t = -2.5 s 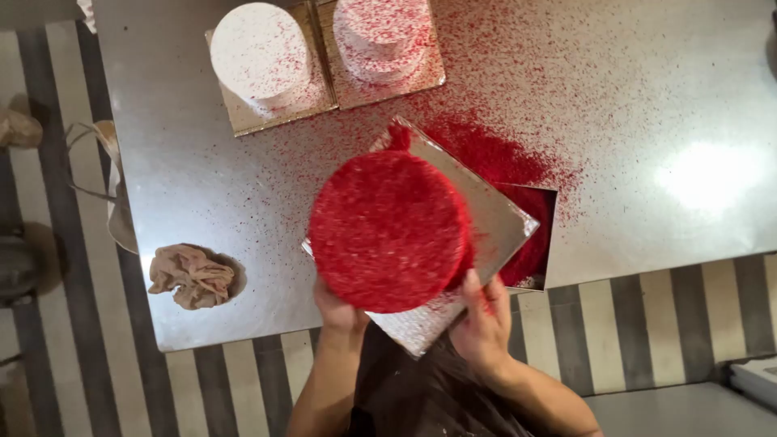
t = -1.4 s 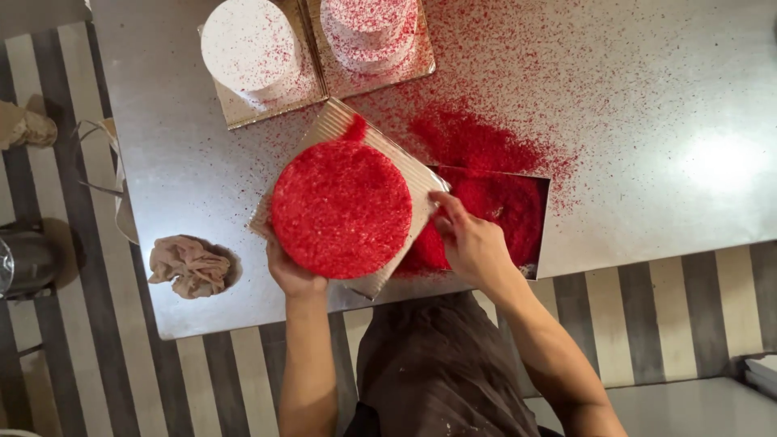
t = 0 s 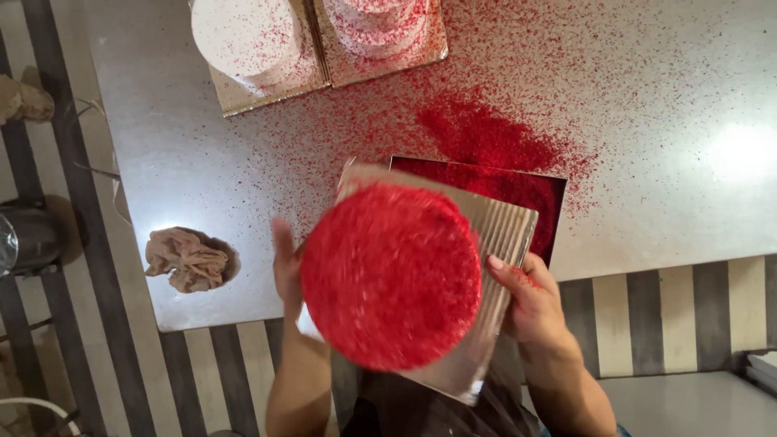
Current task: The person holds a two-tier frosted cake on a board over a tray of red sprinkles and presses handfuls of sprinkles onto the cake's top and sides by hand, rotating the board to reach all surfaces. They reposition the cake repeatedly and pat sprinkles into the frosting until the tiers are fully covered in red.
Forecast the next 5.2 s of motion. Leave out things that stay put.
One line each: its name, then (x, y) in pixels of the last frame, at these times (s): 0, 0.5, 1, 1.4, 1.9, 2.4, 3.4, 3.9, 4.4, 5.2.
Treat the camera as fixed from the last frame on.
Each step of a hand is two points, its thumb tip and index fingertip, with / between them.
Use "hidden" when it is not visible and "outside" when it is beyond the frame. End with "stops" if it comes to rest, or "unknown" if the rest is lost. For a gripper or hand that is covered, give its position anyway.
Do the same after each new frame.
red crumb-coated cake on square board: (398, 277) (359, 198) (358, 209) (374, 243) (388, 301) (396, 236) (401, 288) (465, 309) (470, 235) (393, 267)
left hand: (296, 219)/(354, 219) (294, 230)/(312, 205) (287, 232)/(301, 206) (284, 299)/(303, 266) (291, 285)/(321, 277) (313, 258)/(331, 228) (312, 269)/(336, 234) (335, 255)/(386, 243) (356, 248)/(396, 219) (301, 239)/(335, 214)
right hand: (491, 264)/(476, 250) (506, 239)/(549, 230) (452, 261)/(456, 227) (574, 241)/(592, 219) (568, 238)/(522, 212) (474, 262)/(467, 265) (597, 288)/(580, 262) (560, 269)/(537, 247) (541, 251)/(532, 223) (542, 290)/(558, 279)

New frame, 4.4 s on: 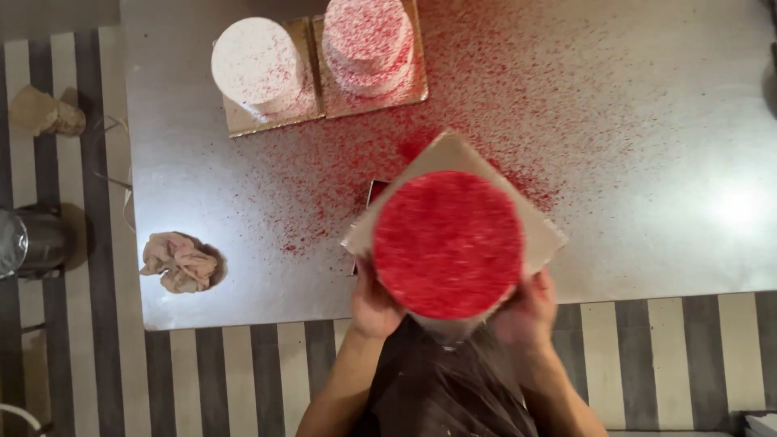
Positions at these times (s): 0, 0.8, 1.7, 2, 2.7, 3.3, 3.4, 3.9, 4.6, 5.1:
red crumb-coated cake on square board: (449, 243) (377, 265) (504, 292) (635, 406) outside outside outside outside outside hidden
left hand: (350, 257)/(388, 232) (301, 246)/(333, 225) (406, 243)/(433, 250) (526, 300)/(550, 299) outside outside outside outside outside outside
right hand: (520, 265)/(513, 240) (515, 295)/(530, 285) (519, 323)/(512, 309) outside/(559, 409) outside outside outside outside outside outside

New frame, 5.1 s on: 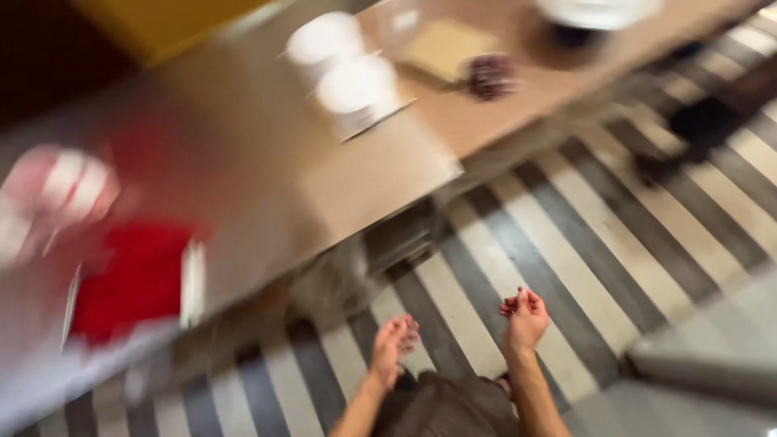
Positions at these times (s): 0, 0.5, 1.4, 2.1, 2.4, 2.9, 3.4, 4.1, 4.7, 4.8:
round frosted cake on gold board: (10, 237) (10, 237) (10, 237) (129, 267) (147, 308) (187, 344) (185, 323) (243, 278) (252, 282) (253, 281)
left hand: (402, 323)/(410, 321) (255, 370)/(260, 359) outside (13, 334)/(21, 330) (19, 377)/(24, 368) outside/(22, 359) outside/(15, 363) (36, 340)/(79, 311) (44, 335)/(89, 309) (56, 331)/(99, 309)
right hand: (525, 290)/(520, 288) (318, 278)/(320, 269) (64, 304)/(48, 291) (40, 286)/(48, 273) (46, 306)/(42, 300) (102, 310)/(103, 302) (157, 318)/(135, 303) (26, 319)/(13, 314) (21, 330)/(14, 323) (36, 318)/(19, 313)

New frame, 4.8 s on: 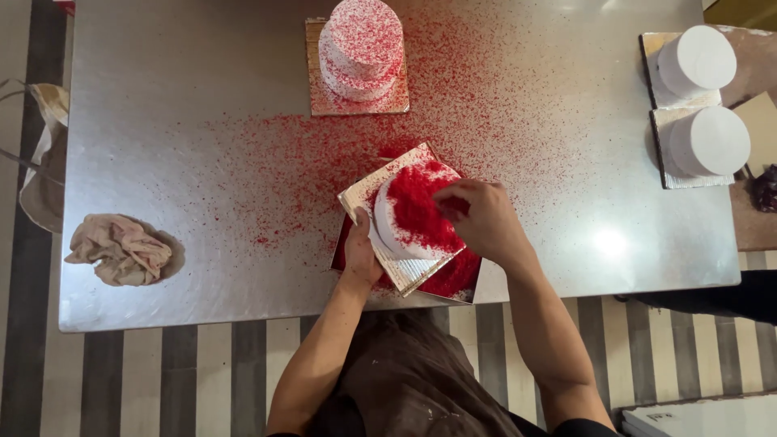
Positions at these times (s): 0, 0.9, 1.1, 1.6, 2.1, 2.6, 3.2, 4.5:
round frosted cake on gold board: (413, 215) (380, 189) (374, 193) (396, 211) (397, 215) (413, 219) (397, 206) (398, 202)
left hand: (358, 208)/(385, 201) (316, 203)/(338, 183) (309, 207)/(330, 187) (329, 216)/(356, 199) (331, 218)/(359, 199) (348, 218)/(377, 205) (329, 214)/(357, 194) (339, 205)/(370, 189)
right hand: (451, 219)/(431, 200) (417, 266)/(432, 225) (451, 250)/(440, 229) (451, 180)/(442, 166) (454, 181)/(444, 166) (447, 165)/(434, 154) (485, 183)/(483, 180) (415, 181)/(398, 166)

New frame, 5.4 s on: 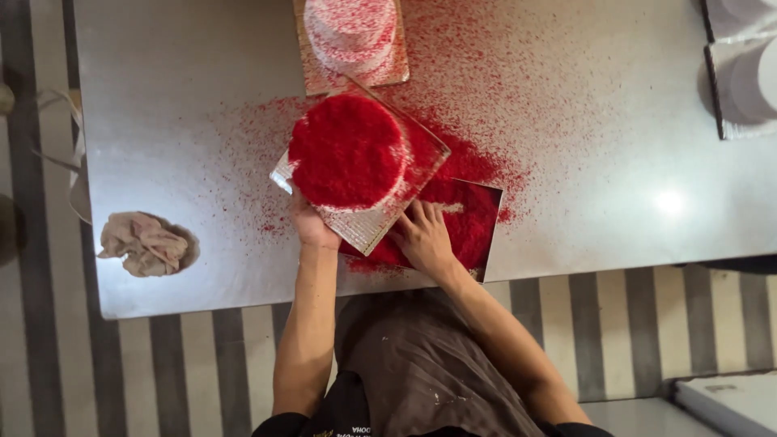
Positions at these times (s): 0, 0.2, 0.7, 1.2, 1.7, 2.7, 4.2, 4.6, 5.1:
round frosted cake on gold board: (351, 157) (344, 156) (352, 162) (342, 156) (361, 130) (370, 159) (330, 173) (337, 146) (356, 150)
left hand: (292, 179)/(316, 156) (287, 183)/(307, 162) (295, 191)/(313, 165) (301, 184)/(313, 161) (317, 179)/(334, 152) (302, 177)/(325, 155) (267, 185)/(293, 164) (287, 190)/(306, 163) (303, 187)/(322, 162)
right hand: (388, 234)/(397, 198) (428, 208)/(432, 198) (480, 159)/(482, 144) (399, 229)/(391, 206) (452, 150)/(452, 137) (457, 198)/(447, 151) (398, 227)/(414, 177) (435, 177)/(438, 179) (462, 164)/(478, 142)

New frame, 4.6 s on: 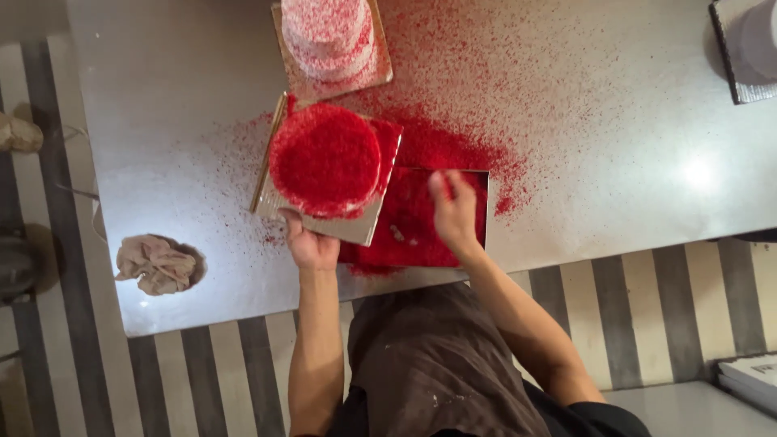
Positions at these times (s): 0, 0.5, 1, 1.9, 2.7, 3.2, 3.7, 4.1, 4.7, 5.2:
round frosted cake on gold board: (325, 164) (344, 166) (354, 168) (370, 209) (337, 173) (338, 172) (342, 178) (358, 185) (316, 199) (331, 187)
left hand: (281, 211)/(298, 183) (296, 207)/(313, 181) (294, 201)/(317, 178) (304, 195)/(332, 186) (287, 212)/(303, 187) (279, 210)/(292, 182) (279, 207)/(294, 181) (298, 221)/(314, 194) (258, 218)/(277, 195) (277, 217)/(295, 198)
right hand: (425, 184)/(429, 185) (447, 169)/(461, 146) (435, 192)/(425, 155) (407, 132)/(401, 147) (471, 143)/(462, 140) (426, 182)/(441, 162) (428, 183)/(424, 157) (431, 143)/(411, 152) (380, 223)/(384, 190) (440, 173)/(434, 170)

